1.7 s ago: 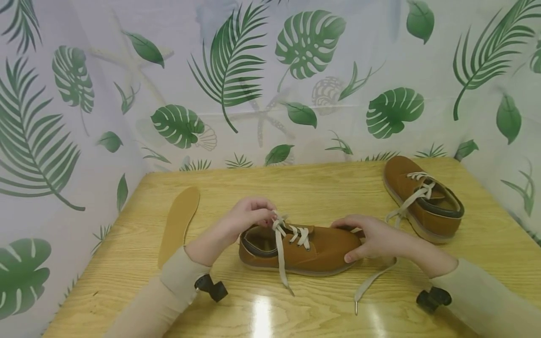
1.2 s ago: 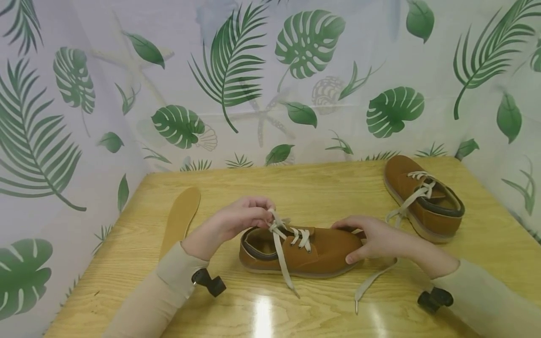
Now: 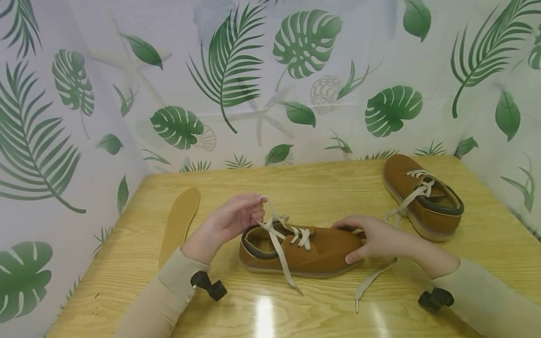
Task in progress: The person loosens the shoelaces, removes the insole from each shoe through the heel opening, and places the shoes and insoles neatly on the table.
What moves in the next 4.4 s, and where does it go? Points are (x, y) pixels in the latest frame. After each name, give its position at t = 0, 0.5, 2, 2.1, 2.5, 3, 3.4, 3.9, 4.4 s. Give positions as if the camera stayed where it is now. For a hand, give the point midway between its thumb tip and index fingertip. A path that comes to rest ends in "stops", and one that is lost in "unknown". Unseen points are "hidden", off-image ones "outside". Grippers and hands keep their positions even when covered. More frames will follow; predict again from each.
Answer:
left hand: (272, 199) (267, 196) (231, 183) (233, 188) (235, 212) (220, 191) (209, 183) (204, 172) (172, 155)

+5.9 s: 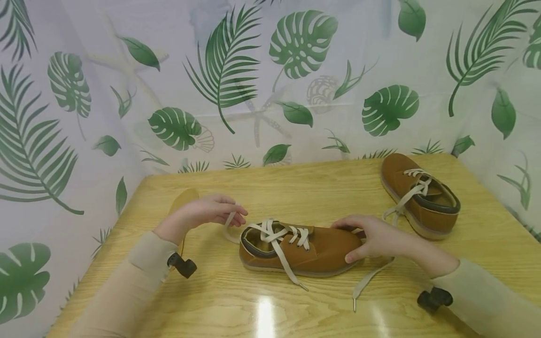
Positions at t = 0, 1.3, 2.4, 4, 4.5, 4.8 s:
left hand: (253, 208) (262, 205) (276, 229) (274, 240) (275, 239) (274, 231)

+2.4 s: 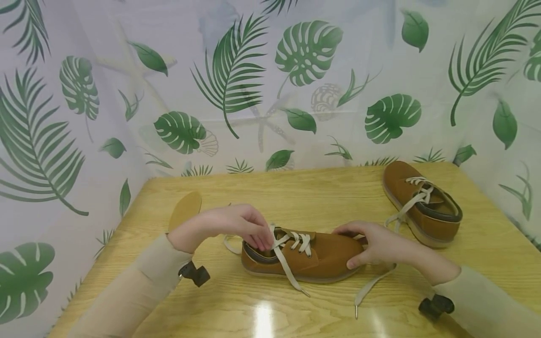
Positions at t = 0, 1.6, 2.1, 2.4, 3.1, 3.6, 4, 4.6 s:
left hand: (279, 233) (276, 245) (278, 243) (277, 235) (279, 235) (279, 236) (280, 234) (279, 240)

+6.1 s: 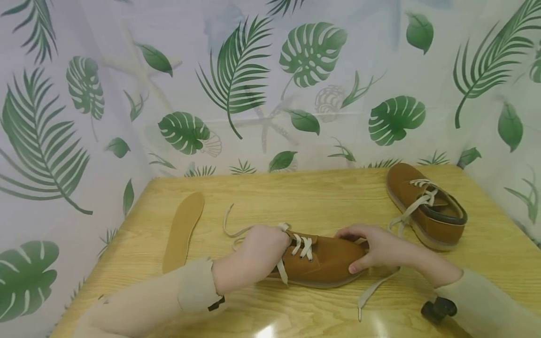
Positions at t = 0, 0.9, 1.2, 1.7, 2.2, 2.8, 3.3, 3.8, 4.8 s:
left hand: (283, 239) (282, 241) (278, 243) (281, 241) (283, 237) (284, 235) (281, 228) (274, 229) (258, 227)

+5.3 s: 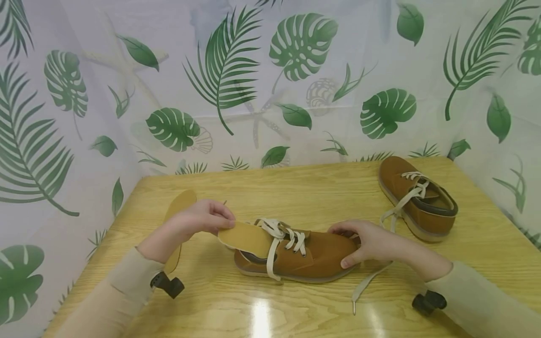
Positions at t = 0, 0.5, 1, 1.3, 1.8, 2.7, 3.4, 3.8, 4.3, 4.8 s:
tan insole: (247, 238) (244, 238) (240, 237) (238, 236) (235, 236) (227, 235) (222, 234) (218, 234) (209, 233) (201, 233)
left hand: (246, 221) (241, 221) (234, 220) (231, 219) (225, 218) (213, 216) (204, 215) (196, 214) (182, 211) (171, 215)
right hand: (335, 242) (335, 241) (335, 242) (336, 242) (335, 241) (335, 242) (336, 241) (335, 241) (335, 238) (337, 231)

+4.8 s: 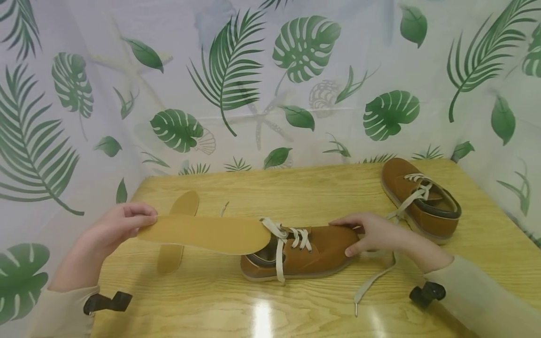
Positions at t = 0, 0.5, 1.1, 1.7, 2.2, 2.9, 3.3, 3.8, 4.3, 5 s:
tan insole: (204, 233) (194, 228) (182, 221) (182, 207) (185, 206) (185, 214) (190, 217) (193, 220) stops
left hand: (174, 215) (163, 217) (156, 216) (160, 213) (164, 215) (172, 224) (177, 230) (183, 236) (185, 238) (189, 241)
right hand: (339, 232) (340, 225) (343, 217) (336, 222) (321, 246) (298, 260) (291, 259) (286, 257) (290, 258) (318, 265)

